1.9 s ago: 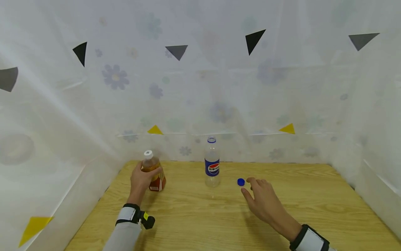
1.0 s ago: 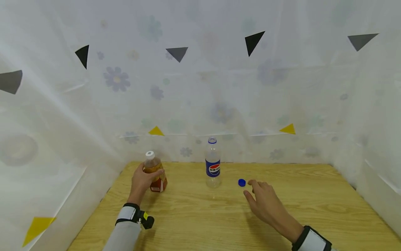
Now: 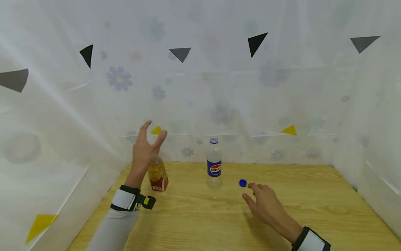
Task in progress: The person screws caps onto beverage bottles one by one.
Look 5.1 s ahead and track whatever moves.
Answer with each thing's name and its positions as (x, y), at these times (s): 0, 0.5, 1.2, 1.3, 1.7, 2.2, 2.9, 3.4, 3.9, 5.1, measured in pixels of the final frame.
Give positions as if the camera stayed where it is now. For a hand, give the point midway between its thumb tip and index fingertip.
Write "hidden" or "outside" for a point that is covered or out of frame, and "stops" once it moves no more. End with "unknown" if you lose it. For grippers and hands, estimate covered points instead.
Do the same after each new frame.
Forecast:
clear Pepsi bottle with blue label: (214, 164) (214, 164) (215, 161) (215, 160) (215, 161) (216, 173) (218, 182) stops
left hand: (160, 127) (210, 147) (218, 151) (218, 152) (219, 155) (222, 169) (225, 180) stops
right hand: (247, 192) (245, 192) (246, 194) (246, 195) (247, 196) (248, 197) (247, 197) (245, 165) (244, 158) (245, 180)

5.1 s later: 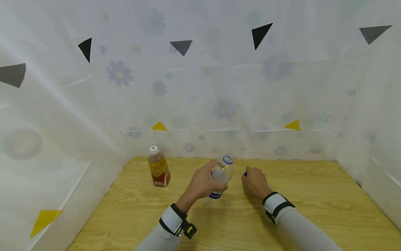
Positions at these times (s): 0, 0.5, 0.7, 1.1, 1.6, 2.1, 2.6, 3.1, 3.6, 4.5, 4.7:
blue bottle cap: (246, 174) (244, 160) (244, 165) (244, 181) (244, 183) (244, 174) (238, 149) (228, 157) stops
right hand: (247, 176) (243, 159) (243, 164) (244, 181) (243, 184) (243, 175) (237, 151) (229, 157) stops

